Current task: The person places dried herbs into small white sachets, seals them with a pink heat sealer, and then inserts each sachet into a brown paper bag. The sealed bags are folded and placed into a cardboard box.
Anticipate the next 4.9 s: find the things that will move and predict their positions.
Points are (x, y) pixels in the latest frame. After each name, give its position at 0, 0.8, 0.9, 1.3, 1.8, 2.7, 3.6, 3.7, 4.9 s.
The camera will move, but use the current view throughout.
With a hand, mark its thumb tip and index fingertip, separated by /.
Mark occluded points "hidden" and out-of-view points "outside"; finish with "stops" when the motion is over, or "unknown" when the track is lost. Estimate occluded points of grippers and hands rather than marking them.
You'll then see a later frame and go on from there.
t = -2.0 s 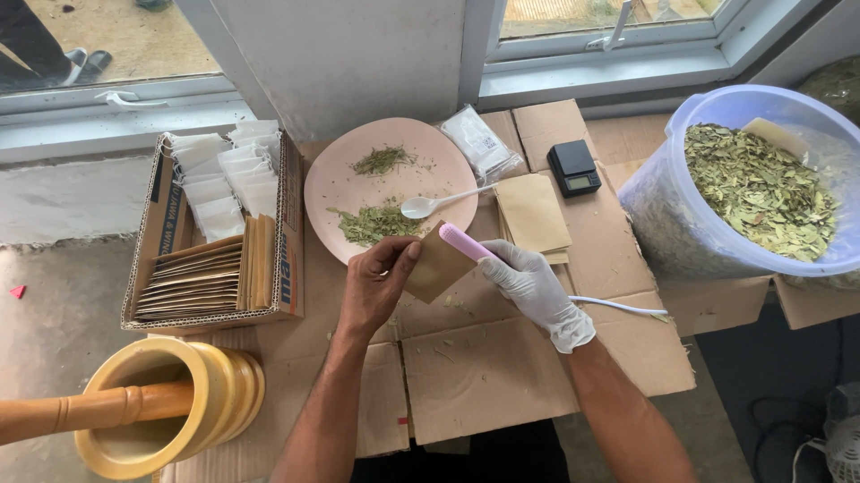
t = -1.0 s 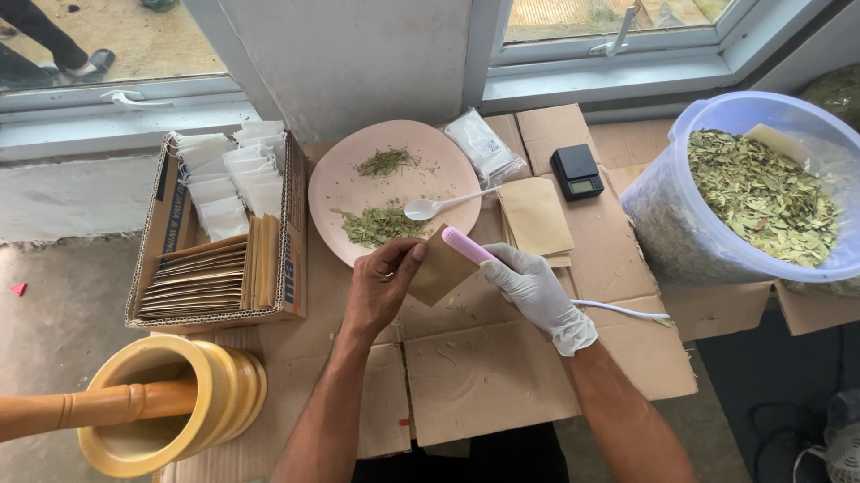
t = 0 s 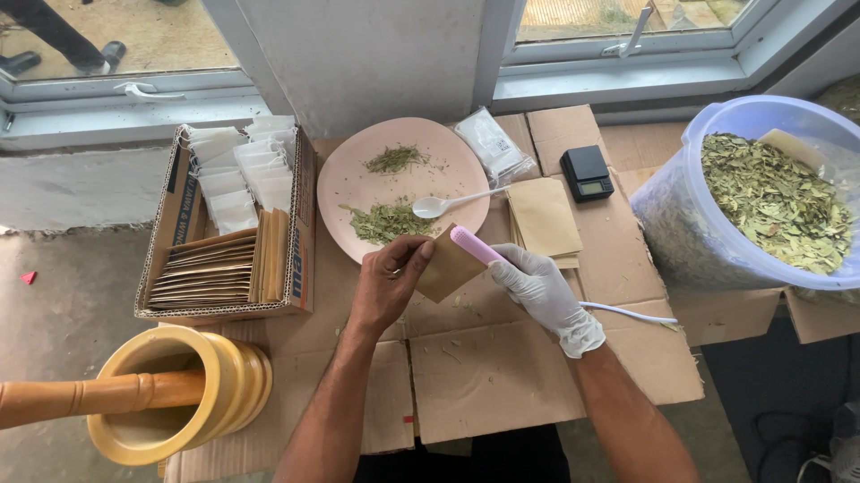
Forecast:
pink heat sealer: (492, 255) (491, 255) (491, 256) (489, 256) (490, 256) (490, 259) (637, 269) (629, 269) (635, 280)
brown paper bag: (447, 266) (447, 266) (447, 267) (446, 270) (446, 272) (446, 273) (438, 265) (427, 259) (434, 251)
left hand: (424, 244)/(434, 240) (424, 246)/(434, 243) (424, 244)/(434, 242) (432, 249)/(438, 244) (433, 248)/(440, 243) (432, 249)/(439, 244) (418, 246)/(427, 241) (407, 242)/(413, 235) (397, 248)/(411, 241)
right hand: (487, 262)/(480, 256) (486, 262)/(479, 257) (487, 263)/(480, 256) (487, 264)/(479, 256) (485, 264)/(477, 256) (487, 265)/(479, 257) (620, 278)/(658, 248) (612, 278)/(650, 249) (467, 286)/(458, 270)

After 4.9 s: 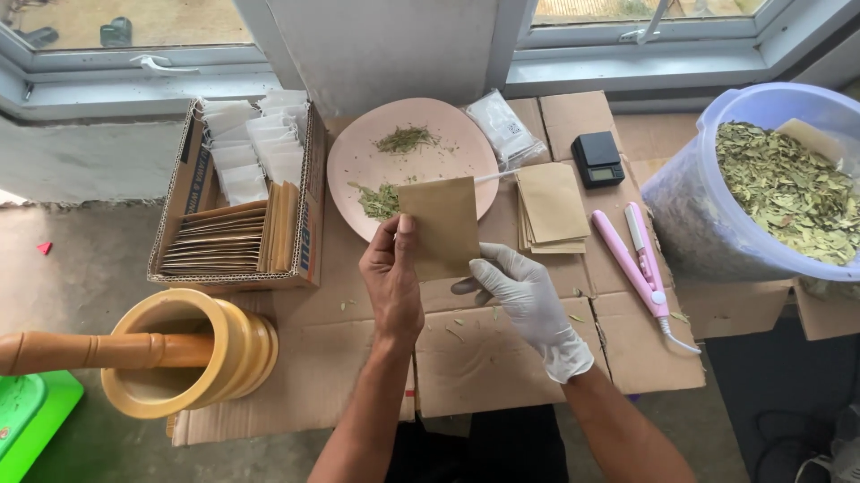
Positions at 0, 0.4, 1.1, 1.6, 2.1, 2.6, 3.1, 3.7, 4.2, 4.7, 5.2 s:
brown paper bag: (439, 227) (449, 237) (435, 246) (204, 155) (226, 175) (229, 202) (231, 209) hidden hidden hidden hidden
left hand: (403, 222)/(417, 216) (398, 212)/(367, 168) (391, 247)/(416, 249) (169, 139)/(184, 134) (199, 160)/(213, 158) (217, 206)/(218, 208) (268, 179)/(265, 179) (264, 183)/(260, 206) (251, 171)/(254, 201) (211, 167)/(235, 153) (233, 180)/(239, 174)
right hand: (471, 263)/(463, 247) (488, 259)/(477, 248) (473, 253)/(446, 231) (535, 255)/(530, 233) (552, 264)/(546, 241) (555, 265)/(549, 244) (581, 264)/(566, 244) (544, 280)/(531, 264) (544, 282)/(530, 266) (555, 279)/(541, 264) (554, 280)/(539, 266)

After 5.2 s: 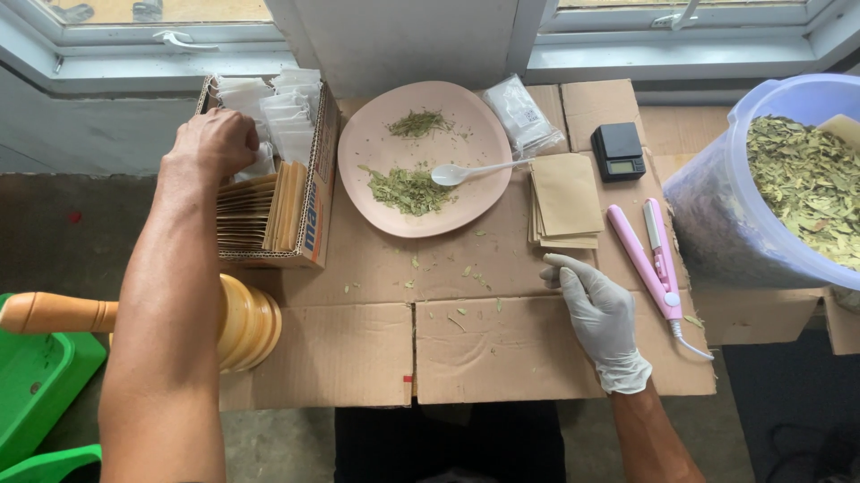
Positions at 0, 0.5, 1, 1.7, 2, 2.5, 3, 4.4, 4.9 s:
white herb sachet: (259, 160) (269, 157) (268, 155) (266, 155) (264, 156) (247, 149) (440, 192) (480, 247) (472, 252)
left hand: (250, 155)/(257, 149) (249, 152)/(256, 156) (241, 150)/(244, 160) (255, 156)/(255, 156) (253, 153)/(250, 152) (247, 138)/(241, 94) (423, 166)/(438, 152) (480, 323)/(457, 248) (477, 281)/(435, 212)
right hand: (565, 272)/(550, 256) (566, 272)/(552, 259) (564, 274)/(550, 260) (561, 273)/(547, 260) (563, 272)/(548, 259) (563, 272)/(549, 260) (532, 276)/(545, 251) (503, 220)/(505, 215) (491, 229)/(500, 221)

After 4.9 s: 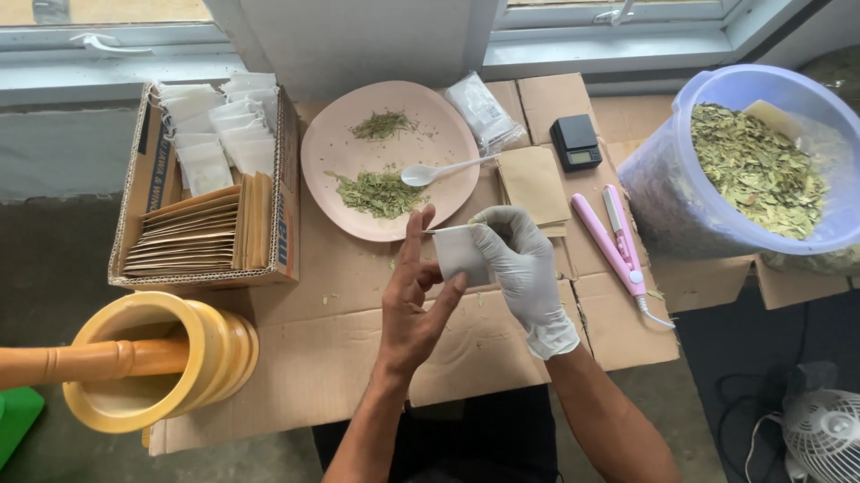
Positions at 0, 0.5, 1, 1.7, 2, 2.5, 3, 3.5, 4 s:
pink heat sealer: (615, 241) (615, 241) (611, 236) (612, 231) (531, 267) (500, 265) (497, 266) (484, 255) (480, 235)
white herb sachet: (461, 254) (468, 254) (452, 240) (451, 252) (455, 260) (460, 272) (460, 277) (449, 270) (447, 248)
left hand: (462, 280)/(414, 216) (458, 261)/(421, 196) (443, 249)/(415, 178) (445, 260)/(423, 188) (451, 270)/(435, 198) (454, 278)/(446, 206) (454, 276)/(449, 206) (444, 265)/(438, 201) (447, 238)/(442, 170)
right hand: (469, 227)/(477, 219) (483, 229)/(488, 221) (586, 249)/(628, 211) (600, 250)/(614, 211) (515, 298)/(519, 237) (481, 280)/(483, 245) (482, 278)/(483, 250) (474, 265)/(473, 239) (474, 246)/(476, 220)

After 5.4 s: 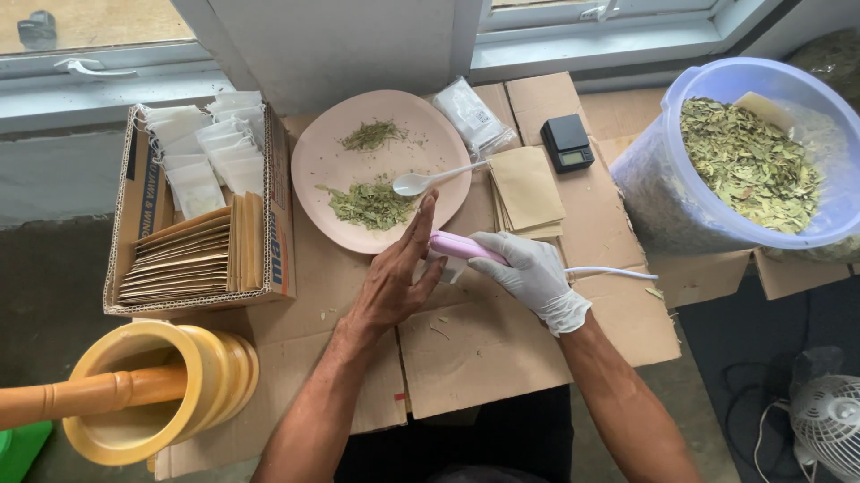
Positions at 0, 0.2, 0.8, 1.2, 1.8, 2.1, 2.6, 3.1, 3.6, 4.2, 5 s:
left hand: (444, 257)/(436, 194) (444, 259)/(437, 194) (427, 264)/(434, 192) (437, 267)/(435, 197) (443, 264)/(437, 193) (446, 262)/(436, 192) (444, 262)/(434, 191) (440, 259)/(430, 190) (439, 261)/(429, 191) (441, 260)/(429, 191) (430, 265)/(428, 190)

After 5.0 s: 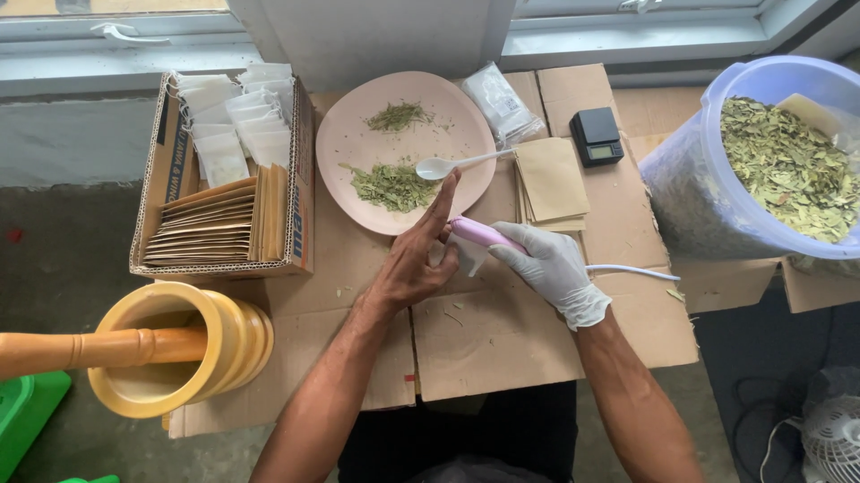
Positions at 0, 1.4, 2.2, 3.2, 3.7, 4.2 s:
pink heat sealer: (494, 241) (494, 238) (494, 238) (495, 238) (498, 240) (641, 205)
right hand: (493, 250)/(494, 224) (488, 245)/(483, 227) (490, 246)/(484, 229) (487, 246)/(484, 228) (489, 252)/(490, 228) (625, 221)/(656, 178)

